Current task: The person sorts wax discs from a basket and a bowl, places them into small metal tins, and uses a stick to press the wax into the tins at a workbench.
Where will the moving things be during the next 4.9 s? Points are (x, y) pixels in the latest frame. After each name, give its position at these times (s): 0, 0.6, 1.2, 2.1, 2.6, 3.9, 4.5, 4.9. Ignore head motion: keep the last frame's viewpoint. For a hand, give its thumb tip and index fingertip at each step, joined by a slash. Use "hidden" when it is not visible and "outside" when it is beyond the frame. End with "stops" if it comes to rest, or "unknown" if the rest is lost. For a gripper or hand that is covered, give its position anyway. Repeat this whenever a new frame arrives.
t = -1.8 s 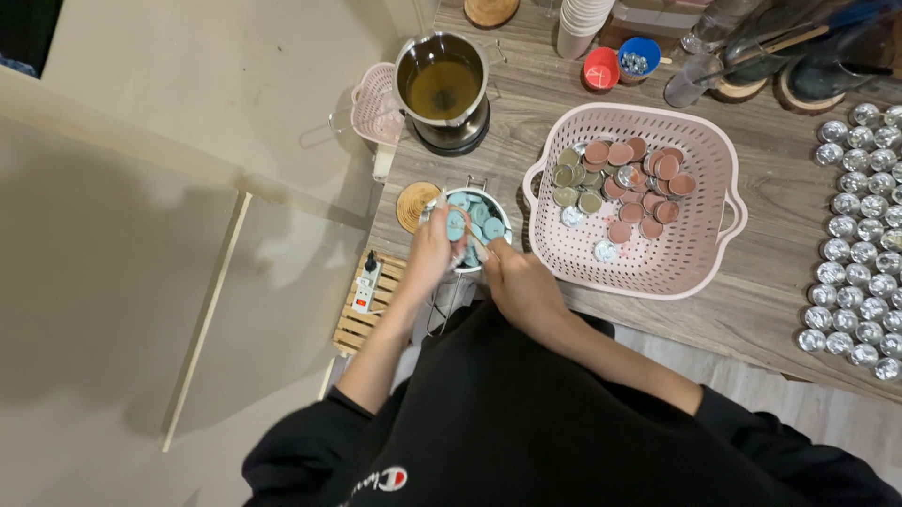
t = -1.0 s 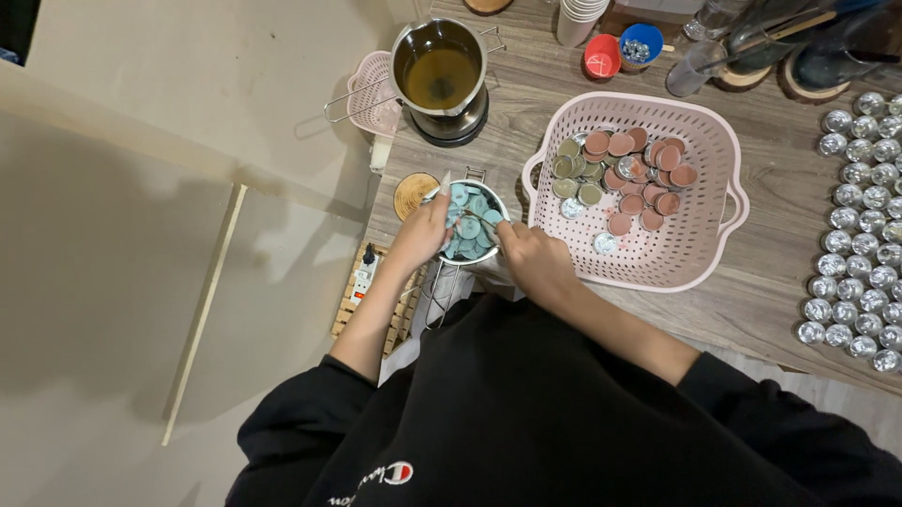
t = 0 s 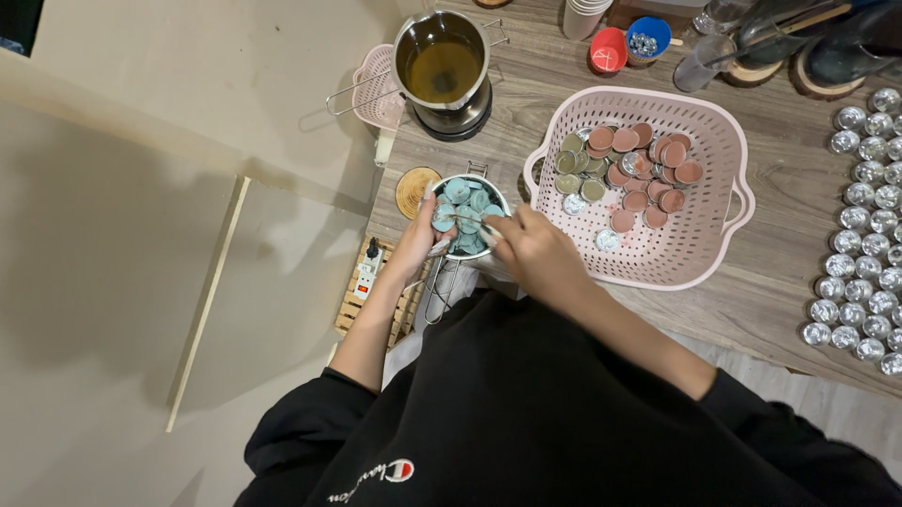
small gold spoon with a cream handle: (481, 224) (474, 217) (479, 210) (511, 225) (488, 222) hidden (500, 216) (500, 216)
small silver tealight tin: (443, 221) hidden hidden (434, 222) (433, 228) (549, 211) (613, 202) (677, 204)
left hand: (429, 194)/(454, 219) (439, 197)/(441, 197) (443, 186)/(436, 191) (417, 197)/(447, 231) (422, 200)/(437, 229) (553, 181)/(551, 205) (624, 176)/(627, 193) (692, 172)/(698, 205)
right hand: (491, 241)/(489, 219) (486, 227)/(477, 207) (493, 224)/(487, 198) (517, 227)/(525, 217) (486, 215)/(504, 199) (547, 237)/(570, 190) (629, 223)/(662, 177) (712, 224)/(751, 179)

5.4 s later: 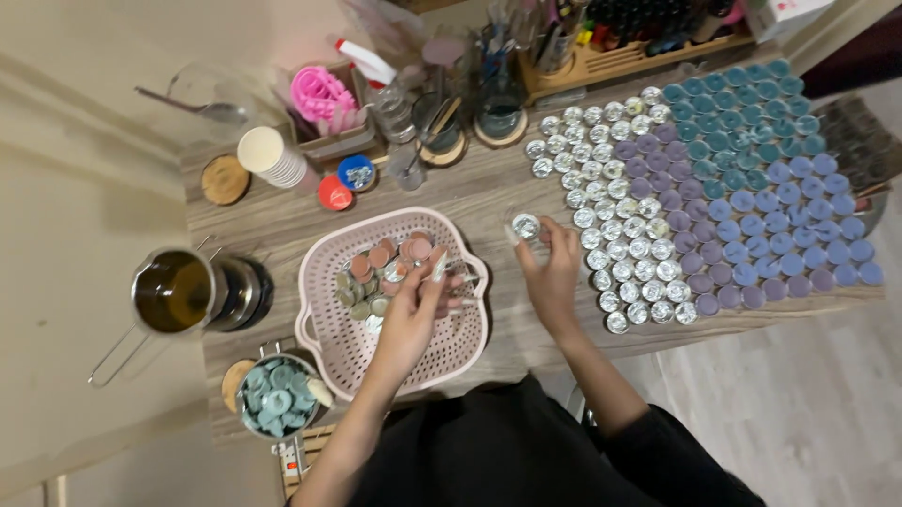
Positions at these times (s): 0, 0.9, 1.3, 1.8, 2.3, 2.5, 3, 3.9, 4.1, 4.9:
small silver tealight tin: (526, 227) (535, 211) (538, 194) (542, 188) stops
white paper cup: (262, 151) (262, 151) (262, 151) (262, 151) (262, 151) (262, 151) (262, 151) (262, 151) (262, 151) (269, 170)
left hand: (436, 280)/(441, 262) (395, 283)/(394, 266) (402, 283)/(399, 265) (414, 281)/(411, 270) (373, 297)/(376, 293) (311, 329)/(330, 335) (284, 399)/(262, 383) (265, 467)/(249, 468) (240, 468)/(225, 464) (156, 467)/(141, 449)
right hand: (518, 244)/(539, 220) (525, 227)/(522, 227) (534, 207)/(529, 209) (534, 200)/(529, 203) (537, 210)/(551, 202) (528, 213)/(544, 202) (413, 301)/(415, 275) (382, 295)/(402, 289) (319, 265)/(330, 236) (254, 197)/(253, 143)

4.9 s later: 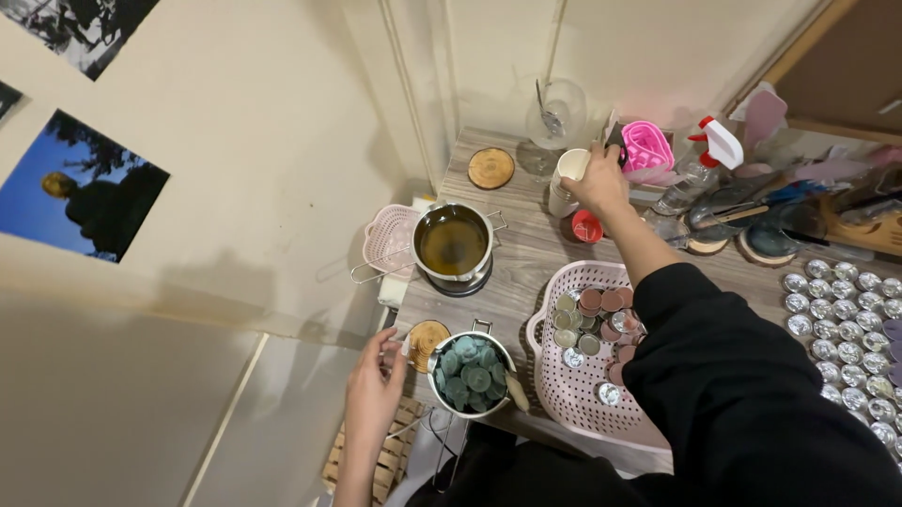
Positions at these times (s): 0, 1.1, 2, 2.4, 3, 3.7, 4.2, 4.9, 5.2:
white paper cup: (574, 168) (593, 152) (594, 146) (638, 132) (772, 402) (762, 404) (758, 389) (742, 401) (747, 402)
left hand: (401, 353)/(390, 329) (447, 348)/(440, 324) (455, 350)/(451, 327) (476, 355)/(467, 328) (623, 368)/(625, 333) (634, 335)/(617, 301) (633, 332)/(624, 302) (630, 335)/(631, 301) (632, 334)/(631, 299)
right hand: (563, 183)/(595, 143) (587, 171)/(614, 134) (590, 167)/(615, 123) (636, 159)/(664, 111) (750, 410)/(811, 389) (782, 441)/(838, 394) (753, 413)/(786, 365) (733, 417)/(779, 376) (741, 423)/(790, 379)

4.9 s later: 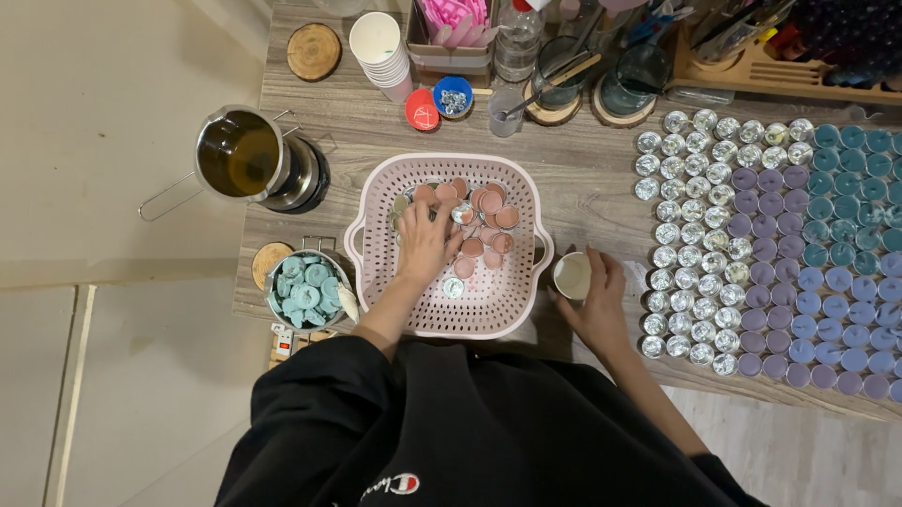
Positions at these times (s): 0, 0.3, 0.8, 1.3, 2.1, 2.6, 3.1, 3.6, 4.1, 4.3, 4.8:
metal tealight tin with pink wax: (462, 213) (462, 213) (469, 218) (496, 247) (569, 306) (571, 295) (576, 291) stops
left hand: (460, 235)/(452, 200) (460, 234)/(451, 199) (466, 233)/(459, 197) (502, 271)/(482, 234) (580, 325)/(555, 298) (584, 316)/(559, 289) (585, 311)/(564, 286) (584, 308)/(563, 283) (585, 309)/(562, 285) (588, 308)/(565, 284) (588, 309)/(573, 285)
right hand: (556, 294)/(592, 249) (561, 299)/(600, 250) (580, 312)/(611, 256) (540, 294)/(552, 238) (601, 331)/(578, 301) (602, 317)/(583, 293) (603, 315)/(586, 289) (596, 314)/(584, 287) (595, 314)/(584, 287) (602, 316)/(588, 288) (602, 316)/(589, 291)

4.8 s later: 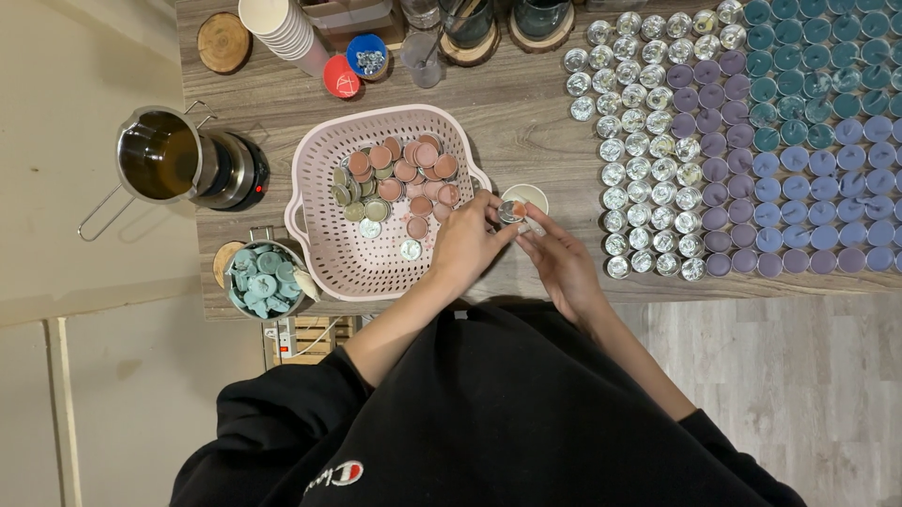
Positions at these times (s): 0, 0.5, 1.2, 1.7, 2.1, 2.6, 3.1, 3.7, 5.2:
small gold spoon with a cream handle: (304, 282) (304, 282) (304, 282) (304, 282) (304, 282) (304, 282) (304, 282) (304, 282) (280, 302)
metal tealight tin with pink wax: (512, 213) (511, 212) (510, 216) (510, 214) (513, 221) (514, 216) (516, 215) (503, 211) (132, 377)
left hand: (518, 229)/(501, 209) (516, 229)/(498, 210) (517, 232)/(497, 213) (518, 228)/(496, 213) (520, 234)/(497, 218) (515, 232)/(503, 203) (518, 234)/(506, 202) (510, 228)/(495, 203) (102, 395)/(139, 355)
right hand: (539, 233)/(525, 213) (539, 237)/(523, 218) (535, 238)/(522, 218) (532, 234)/(523, 209) (537, 226)/(530, 205) (545, 228)/(525, 215) (549, 229)/(528, 216) (551, 217)/(533, 206) (275, 331)/(270, 291)

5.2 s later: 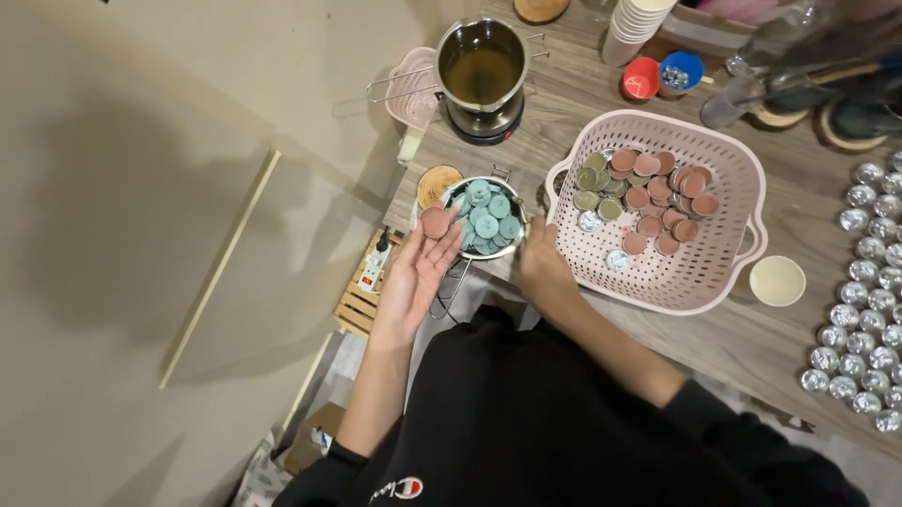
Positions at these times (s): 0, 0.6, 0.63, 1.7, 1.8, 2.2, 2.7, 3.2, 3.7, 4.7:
small gold spoon with a cream handle: (524, 232) (605, 255) (620, 257) (833, 313) (832, 311) (839, 311) (828, 310) (836, 300) (868, 312) (889, 303)
metal tealight tin with pink wax: (435, 223) (511, 212) (526, 215) (817, 281) (813, 281) (802, 283) (809, 284) (844, 280) (832, 291) (812, 278)
left hand: (415, 222)/(442, 206) (493, 205)/(519, 194) (508, 206)/(535, 198) (819, 265)/(827, 275) (816, 264)/(824, 271) (805, 265)/(813, 274) (811, 271)/(819, 275) (863, 267)/(844, 267) (862, 267)/(829, 268) (849, 250)/(797, 283)
right hand: (522, 255)/(539, 219) (624, 272)/(596, 271) (638, 275)/(611, 274) (829, 337)/(823, 339) (827, 335)/(816, 335) (832, 333)/(819, 332) (821, 323)/(811, 327) (847, 311)/(821, 316) (870, 328)/(854, 320) (883, 330)/(889, 303)

